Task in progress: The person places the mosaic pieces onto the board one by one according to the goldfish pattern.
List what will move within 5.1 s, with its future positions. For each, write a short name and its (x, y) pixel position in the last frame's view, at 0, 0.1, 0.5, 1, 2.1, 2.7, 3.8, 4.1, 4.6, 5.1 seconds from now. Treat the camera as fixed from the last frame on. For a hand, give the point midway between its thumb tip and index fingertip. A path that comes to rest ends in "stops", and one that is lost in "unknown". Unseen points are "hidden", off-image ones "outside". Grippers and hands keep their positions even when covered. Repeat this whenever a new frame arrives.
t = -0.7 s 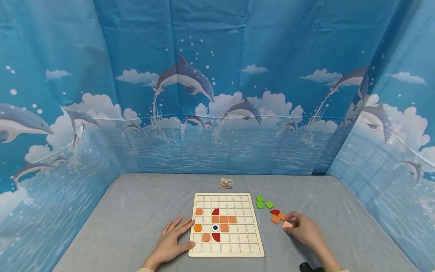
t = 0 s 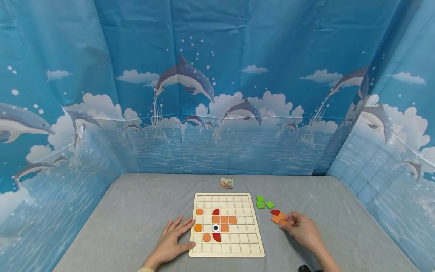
orange square tile: (284, 224) (281, 225) (265, 225) (248, 225) (236, 228) stops
right hand: (290, 224) (287, 224) (272, 224) (256, 225) (243, 226) (242, 226) (241, 227) (241, 228) (247, 223) (263, 218)

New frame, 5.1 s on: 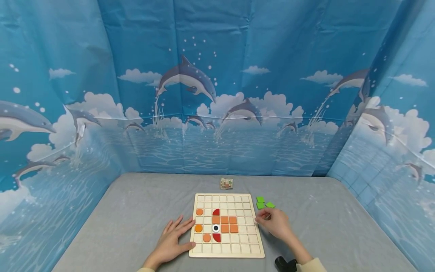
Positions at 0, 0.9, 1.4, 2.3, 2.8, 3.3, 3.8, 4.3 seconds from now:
orange square tile: (283, 218) (282, 218) (283, 218) (284, 218) (275, 215) (257, 221) (241, 226) (229, 232)
right hand: (263, 218) (286, 217) (290, 218) (292, 218) (282, 215) (265, 223) (249, 227) (237, 233)

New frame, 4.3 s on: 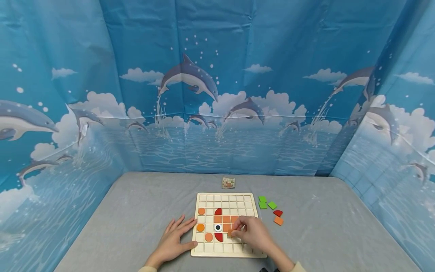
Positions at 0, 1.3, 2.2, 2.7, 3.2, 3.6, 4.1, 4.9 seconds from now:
right hand: (239, 232) (236, 235) (248, 227) (265, 221) (278, 220) (283, 223) (284, 225) (284, 226)

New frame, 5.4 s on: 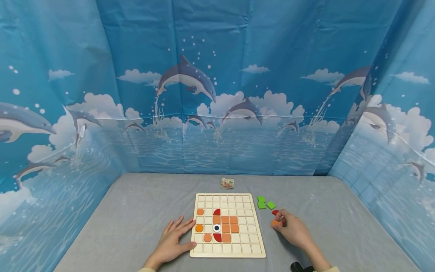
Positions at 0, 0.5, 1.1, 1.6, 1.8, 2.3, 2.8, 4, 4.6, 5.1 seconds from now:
orange square tile: (275, 224) (259, 226) (239, 234) (236, 237) stops
right hand: (281, 224) (266, 227) (247, 232) (243, 236) (243, 236) (242, 236) (242, 237) (275, 212) (282, 213) (284, 217)

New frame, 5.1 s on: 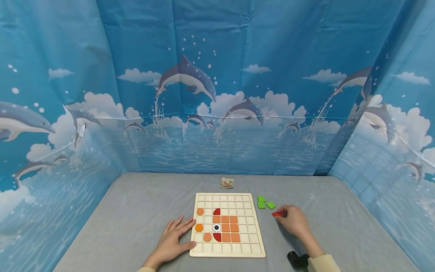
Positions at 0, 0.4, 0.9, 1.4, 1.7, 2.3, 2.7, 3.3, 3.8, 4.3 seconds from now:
red quarter-circle tile: (277, 214) (279, 215) (279, 215) (270, 217) (257, 223) (247, 235) (245, 235) stops
right hand: (284, 217) (286, 217) (285, 218) (277, 221) (263, 226) (253, 235) (250, 236) stops

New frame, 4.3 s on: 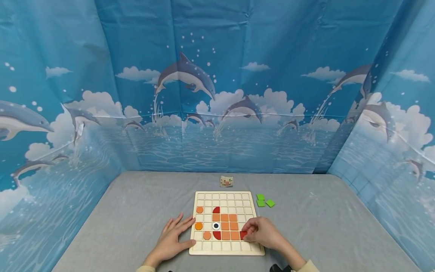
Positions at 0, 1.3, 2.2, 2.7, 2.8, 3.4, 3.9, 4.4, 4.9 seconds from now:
green square tile: (271, 203) (270, 203) (271, 203) (271, 203) (271, 204) (256, 200) (245, 201) (240, 202) (240, 202)
right hand: (249, 236) (276, 203) (278, 205) (280, 205) (280, 205) (265, 200) (254, 200) (249, 200) (248, 200)

